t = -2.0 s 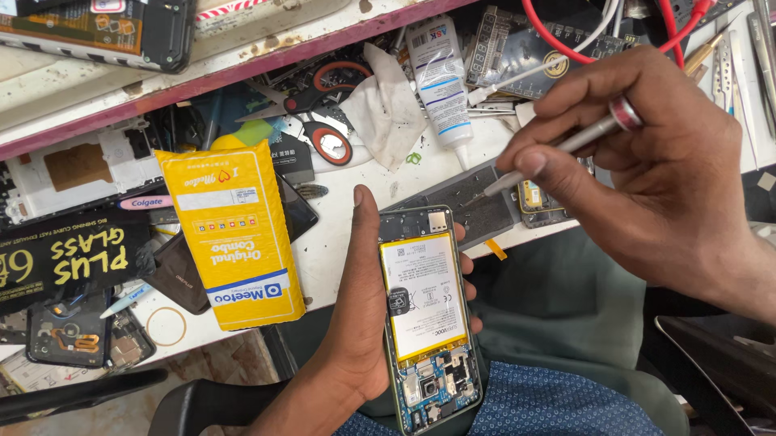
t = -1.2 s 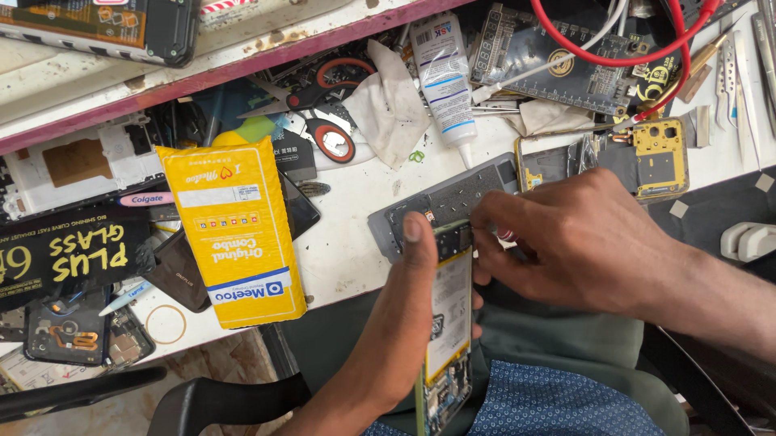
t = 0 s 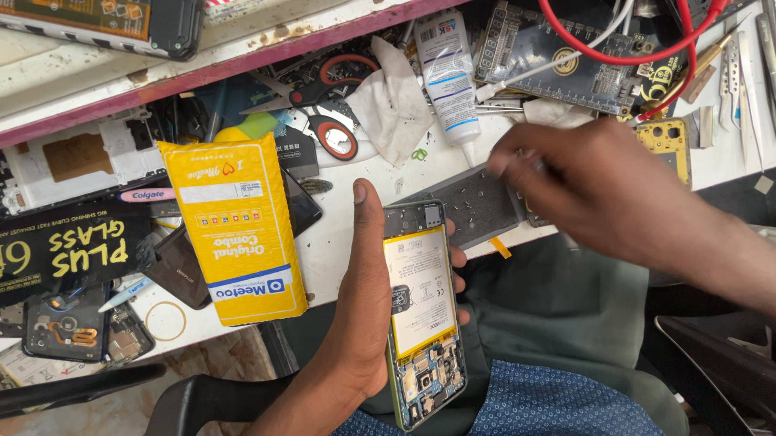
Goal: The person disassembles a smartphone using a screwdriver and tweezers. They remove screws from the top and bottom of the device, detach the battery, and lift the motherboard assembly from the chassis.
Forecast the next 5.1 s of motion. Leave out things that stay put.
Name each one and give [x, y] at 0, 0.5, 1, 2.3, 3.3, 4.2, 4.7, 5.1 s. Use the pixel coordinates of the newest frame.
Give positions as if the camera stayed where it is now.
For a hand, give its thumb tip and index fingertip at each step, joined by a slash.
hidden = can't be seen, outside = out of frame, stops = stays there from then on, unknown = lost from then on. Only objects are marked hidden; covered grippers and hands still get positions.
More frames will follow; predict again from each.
opened green smartphone: [422, 312] [432, 314] [438, 317] [438, 319] [442, 319] [467, 329] stops
silver screwdriver with red cap: [534, 197] [544, 182] [542, 202] [526, 209] [551, 197] [499, 263] [510, 252] [509, 259]
left hand: [352, 191]/[450, 231] [358, 194]/[469, 232] [365, 200]/[469, 241] [371, 195]/[470, 242] [373, 197]/[478, 246] [426, 232]/[499, 261] [410, 226]/[494, 273] [432, 233]/[485, 257]
right hand: [514, 174]/[508, 169] [514, 201]/[557, 152] [500, 223]/[545, 183] [525, 251]/[513, 211] [524, 214]/[536, 175] [480, 273]/[478, 249] [490, 265]/[480, 244] [477, 270]/[468, 246]

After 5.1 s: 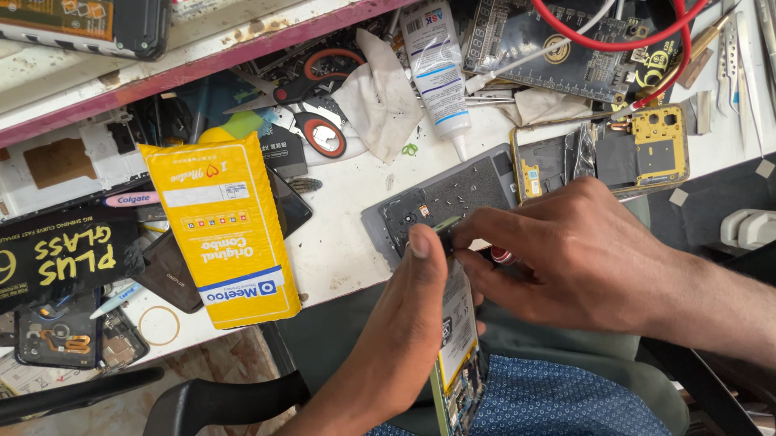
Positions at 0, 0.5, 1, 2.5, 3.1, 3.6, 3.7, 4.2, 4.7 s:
opened green smartphone: [458, 332] [464, 337] [463, 331] [444, 325] [442, 324] [441, 320] [444, 322] [463, 329] [460, 331]
silver screwdriver with red cap: [501, 254] [501, 260] [511, 246] [539, 188] [524, 176] [553, 165] [569, 168] [489, 260] [493, 252]
left hand: [419, 231]/[477, 252] [450, 261]/[479, 246] [416, 239]/[487, 270] [370, 208]/[475, 246] [366, 203]/[475, 247] [364, 200]/[472, 243] [369, 205]/[477, 245] [418, 221]/[486, 256] [405, 224]/[492, 266]
right hand: [468, 267]/[459, 242] [469, 277]/[460, 256] [484, 268]/[489, 257] [510, 201]/[537, 161] [530, 193]/[512, 146] [548, 171]/[547, 132] [527, 170]/[513, 152] [474, 264]/[467, 243] [475, 257]/[478, 258]

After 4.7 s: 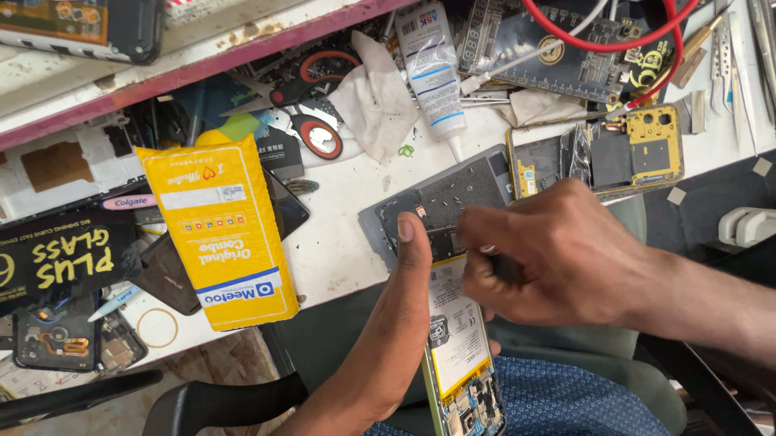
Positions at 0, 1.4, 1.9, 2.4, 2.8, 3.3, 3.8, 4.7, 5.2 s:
opened green smartphone: [458, 332] [449, 332] [441, 328] [436, 329] [428, 323] [431, 325] [435, 325] [440, 329] [450, 338]
silver screwdriver with red cap: [491, 252] [552, 185] [528, 176] [518, 187] [510, 191] [522, 170] [537, 163] [502, 225] [495, 251]
left hand: [402, 225]/[490, 267] [378, 216]/[489, 259] [373, 211]/[476, 252] [371, 213]/[473, 253] [365, 205]/[463, 226] [368, 205]/[465, 216] [370, 204]/[472, 218] [395, 219]/[474, 259] [423, 228]/[481, 264]
right hand: [473, 257]/[476, 258] [502, 198]/[569, 134] [492, 209]/[526, 148] [515, 226]/[519, 195] [492, 234]/[493, 186] [519, 194]/[504, 135] [510, 174]/[511, 105] [474, 252]/[458, 222] [483, 262]/[479, 238]

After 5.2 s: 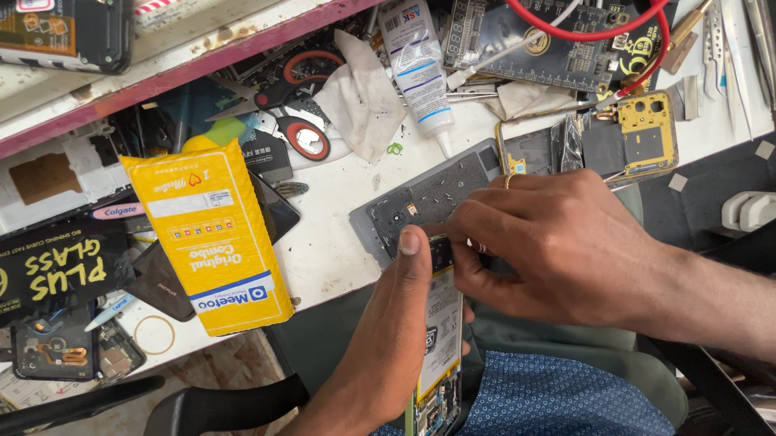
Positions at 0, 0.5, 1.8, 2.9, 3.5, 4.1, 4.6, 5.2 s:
opened green smartphone: [440, 337] [435, 334] [431, 323] [443, 239] [470, 170] [475, 160] stops
silver screwdriver with red cap: [483, 247] [491, 219] hidden hidden [552, 179] [558, 170] stops
left hand: [406, 228]/[471, 260] [381, 226]/[465, 258] [369, 205]/[471, 215] [316, 199]/[390, 164] [307, 181]/[386, 153] [314, 181]/[415, 171] [315, 184]/[427, 177] [252, 175]/[364, 167]
right hand: [471, 259]/[465, 234] [480, 250]/[478, 221] [544, 73]/[514, 121] [488, 288]/[414, 243] [502, 220]/[458, 149] [509, 205]/[460, 135] [510, 202]/[463, 131] [502, 202]/[458, 132]

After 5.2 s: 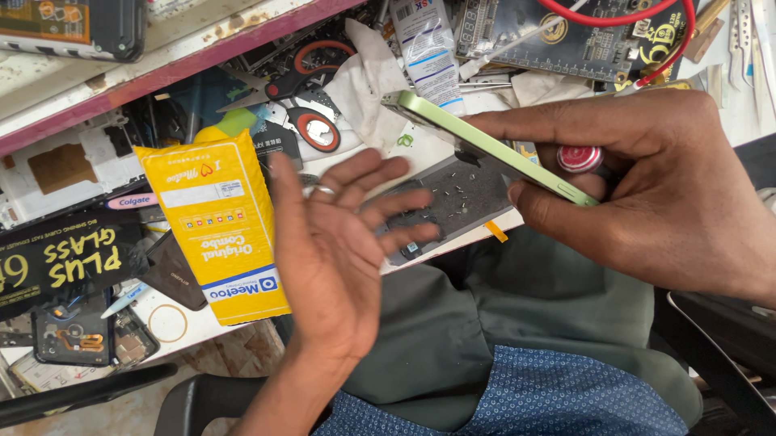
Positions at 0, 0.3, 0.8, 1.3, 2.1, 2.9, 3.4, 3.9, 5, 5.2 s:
opened green smartphone: [491, 148] [496, 140] [423, 229] [301, 205] [343, 233] [339, 230] [341, 233] [330, 230] [367, 245] [377, 253]
silver screwdriver with red cap: [580, 157] [586, 129] [503, 199] [532, 237] [558, 272] [661, 300] [549, 264] [551, 254] [549, 131] [547, 103]
left hand: [270, 165]/[381, 158] [278, 162]/[373, 161] [307, 166]/[403, 128] [131, 142]/[240, 68] [173, 162]/[324, 109] [166, 152]/[322, 105] [161, 157]/[320, 110] [137, 154]/[312, 106] [221, 154]/[367, 122] [248, 159]/[374, 122]
right hand: [522, 194]/[478, 122] [509, 181]/[491, 108] [462, 217]/[427, 209] [504, 309]/[512, 304] [485, 289]/[453, 265] [534, 311]/[523, 295] [477, 290]/[455, 273] [483, 280]/[485, 281] [517, 144]/[516, 134] [533, 118]/[518, 117]

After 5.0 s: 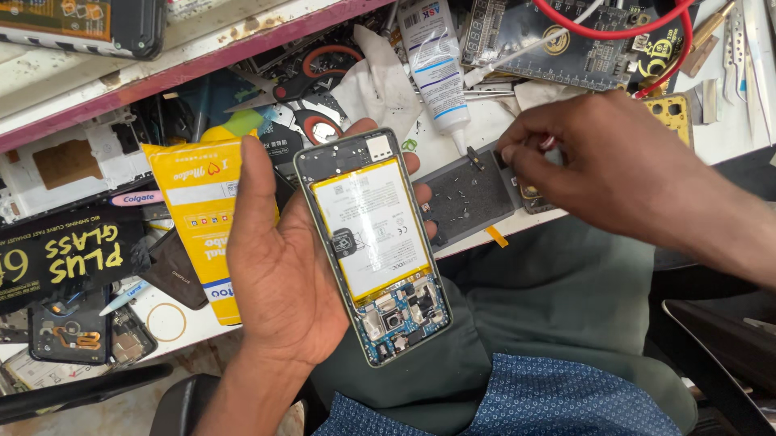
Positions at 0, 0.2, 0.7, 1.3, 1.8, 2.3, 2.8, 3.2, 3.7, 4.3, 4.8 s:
opened green smartphone: [372, 246] [381, 254] [413, 287] [429, 295] [430, 311] [437, 312] [442, 316] [443, 316] [441, 316] [446, 317] [447, 323]
silver screwdriver with red cap: [547, 143] [546, 116] [566, 145] [526, 205] [462, 228] [517, 197] [522, 196] [524, 196] [545, 190] [534, 187] [534, 197]
left hand: [236, 154]/[375, 128] [261, 160]/[382, 129] [335, 176]/[435, 164] [356, 184]/[452, 177] [370, 195]/[445, 198] [373, 194]/[457, 200] [383, 197]/[467, 203] [385, 199]/[468, 203] [381, 197]/[464, 205] [387, 199]/[470, 205] [399, 201]/[479, 230]
right hand: [516, 154]/[514, 145] [533, 130]/[517, 128] [565, 153]/[616, 107] [506, 226]/[561, 185] [516, 255]/[526, 246] [497, 225]/[494, 162] [523, 224]/[489, 151] [516, 225]/[498, 159] [520, 211]/[527, 163] [511, 207]/[528, 158] [516, 245]/[512, 202]

